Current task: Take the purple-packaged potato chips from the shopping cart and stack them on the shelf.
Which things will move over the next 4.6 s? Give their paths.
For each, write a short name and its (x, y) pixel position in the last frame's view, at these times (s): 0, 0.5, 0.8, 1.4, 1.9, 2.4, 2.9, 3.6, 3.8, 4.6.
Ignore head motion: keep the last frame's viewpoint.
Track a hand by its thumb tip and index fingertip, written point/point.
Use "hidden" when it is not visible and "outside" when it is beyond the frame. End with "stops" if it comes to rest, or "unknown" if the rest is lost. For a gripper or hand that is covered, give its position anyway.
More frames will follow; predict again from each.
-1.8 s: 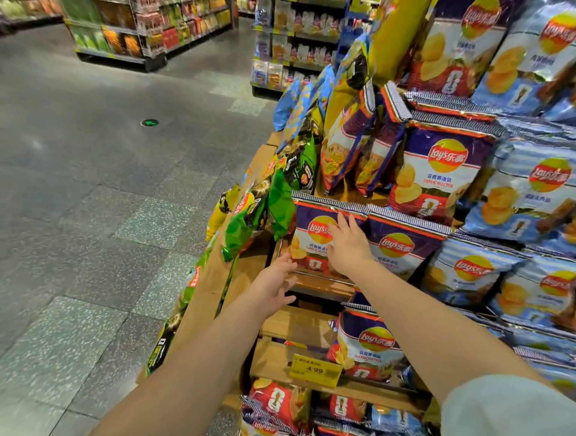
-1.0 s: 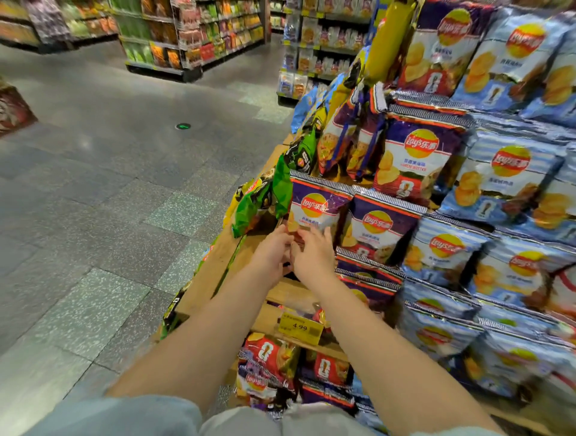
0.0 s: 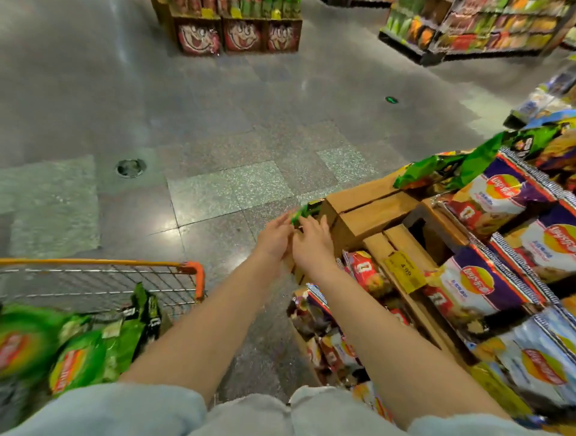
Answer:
purple Lay's chip bag: hidden outside outside outside outside outside (136, 432) (41, 402) (55, 395) (371, 262)
left hand: (292, 232)/(296, 214) (122, 343)/(136, 326) (104, 428)/(118, 408) outside outside outside (102, 435)/(111, 423) (46, 352)/(63, 342) (66, 298)/(73, 307) (390, 226)/(386, 227)
right hand: (298, 228)/(302, 213) (129, 350)/(143, 325) (116, 403)/(133, 376) outside/(157, 422) outside/(157, 434) outside outside/(145, 400) (78, 349)/(78, 339) (95, 306)/(105, 276) (398, 247)/(397, 243)

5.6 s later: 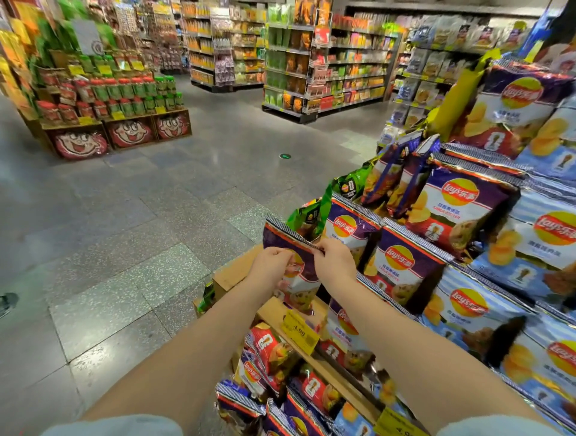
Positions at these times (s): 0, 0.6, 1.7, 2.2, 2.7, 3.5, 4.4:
purple Lay's chip bag: (295, 267) (303, 276) (310, 280) (319, 261) (318, 266) stops
left hand: (290, 251)/(295, 255) (274, 240)/(277, 240) (287, 249)/(280, 235) (278, 274)/(260, 254) (124, 358)/(104, 344) outside outside
right hand: (319, 245)/(314, 248) (317, 250)/(318, 253) (316, 256)/(327, 238) (283, 265)/(287, 253) (126, 358)/(134, 335) outside outside

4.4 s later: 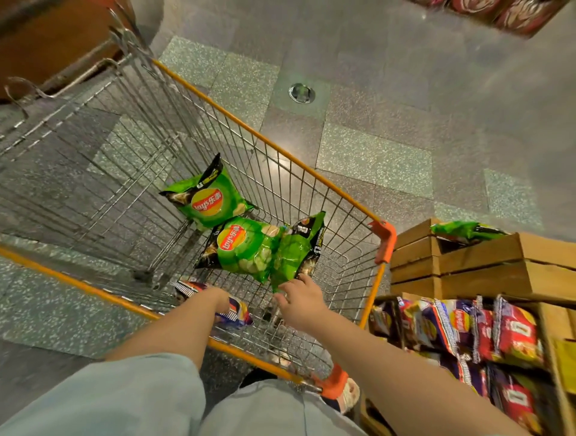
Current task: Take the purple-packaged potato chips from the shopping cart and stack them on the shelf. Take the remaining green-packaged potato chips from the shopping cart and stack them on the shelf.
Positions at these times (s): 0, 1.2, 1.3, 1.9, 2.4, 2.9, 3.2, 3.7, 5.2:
purple Lay's chip bag: (214, 304) (337, 209) (373, 211) outside outside outside outside outside outside
left hand: (229, 310)/(223, 308) (351, 168)/(357, 165) (402, 165)/(409, 162) outside outside outside outside outside outside
right hand: (275, 290)/(278, 285) (376, 197)/(382, 163) (420, 191)/(427, 160) outside outside outside outside outside outside

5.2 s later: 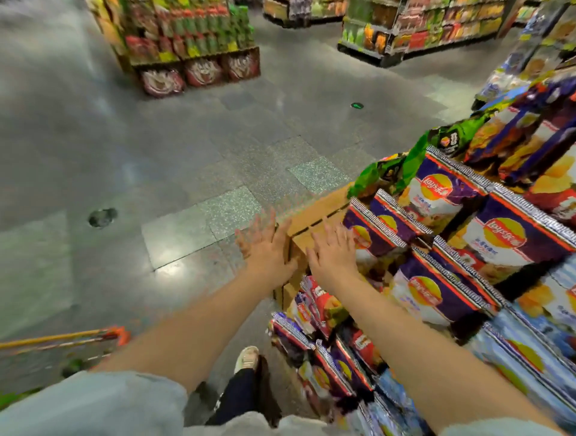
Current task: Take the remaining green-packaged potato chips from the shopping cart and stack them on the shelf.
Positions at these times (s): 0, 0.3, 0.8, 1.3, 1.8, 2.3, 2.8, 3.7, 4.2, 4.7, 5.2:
orange-rimmed wire shopping cart: (59, 360) (59, 360) (59, 360) (59, 360) outside outside outside (59, 142) (60, 139) (87, 139) (87, 139)
green Lay's chip bag: (58, 422) (58, 422) (58, 422) (58, 422) (58, 422) (58, 422) (58, 422) (58, 422) (58, 422) (139, 145) (139, 148)
left hand: (297, 253)/(289, 215) (249, 299)/(233, 258) outside/(45, 416) outside outside (41, 394)/(42, 412) (89, 258)/(85, 244) (132, 161)/(127, 157) (135, 160)/(128, 156) (145, 151)/(140, 157) (143, 153)/(141, 158)
right hand: (306, 245)/(310, 230) (262, 293)/(263, 267) outside/(99, 411) outside outside (64, 384)/(99, 356) (108, 255)/(126, 241) (146, 160)/(156, 156) (148, 148)/(155, 153) (146, 147)/(151, 152) (153, 144)/(159, 146)

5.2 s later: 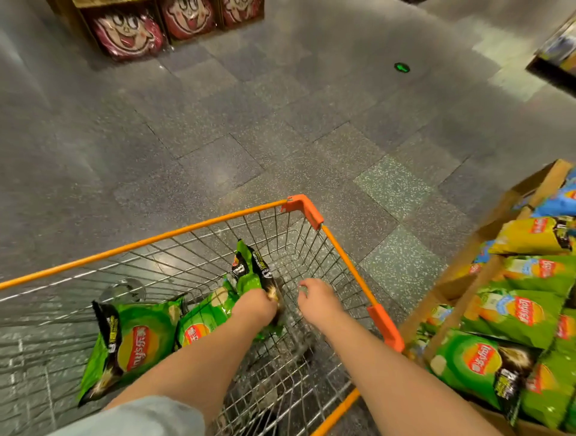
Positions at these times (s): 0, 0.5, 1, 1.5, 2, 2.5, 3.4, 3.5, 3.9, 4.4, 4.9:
green Lay's chip bag: (255, 283) (281, 307) (447, 365) outside outside outside outside outside outside outside outside
left hand: (272, 298)/(266, 306) (273, 292)/(261, 286) (544, 298)/(467, 260) outside outside outside outside outside outside outside outside
right hand: (301, 288)/(300, 278) (348, 284)/(333, 257) outside outside outside outside outside outside outside outside outside

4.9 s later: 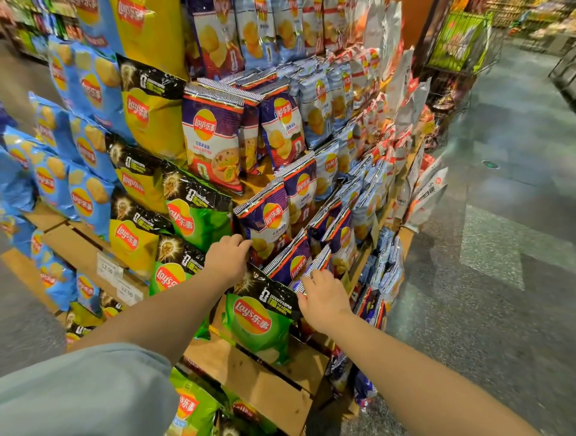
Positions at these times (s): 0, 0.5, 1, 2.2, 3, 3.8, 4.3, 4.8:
green Lay's chip bag: (261, 315) (261, 315) (265, 318) (278, 321) stops
green Lay's chip bag: (176, 272) (176, 272) (181, 279) (166, 282) (190, 276) (191, 282) stops
left hand: (244, 256)/(251, 234) (211, 278)/(206, 243) (203, 315)/(193, 289) (194, 262)/(185, 263) (213, 261)/(185, 269) (221, 261)/(220, 278) (228, 252)/(221, 271) (219, 255)/(195, 261)
right hand: (297, 287)/(304, 273) (277, 287)/(279, 268) (296, 300)/(280, 283) (320, 313)/(297, 290) (304, 308)/(293, 285) (302, 309)/(294, 285) (309, 302)/(293, 285) (300, 301)/(292, 278)

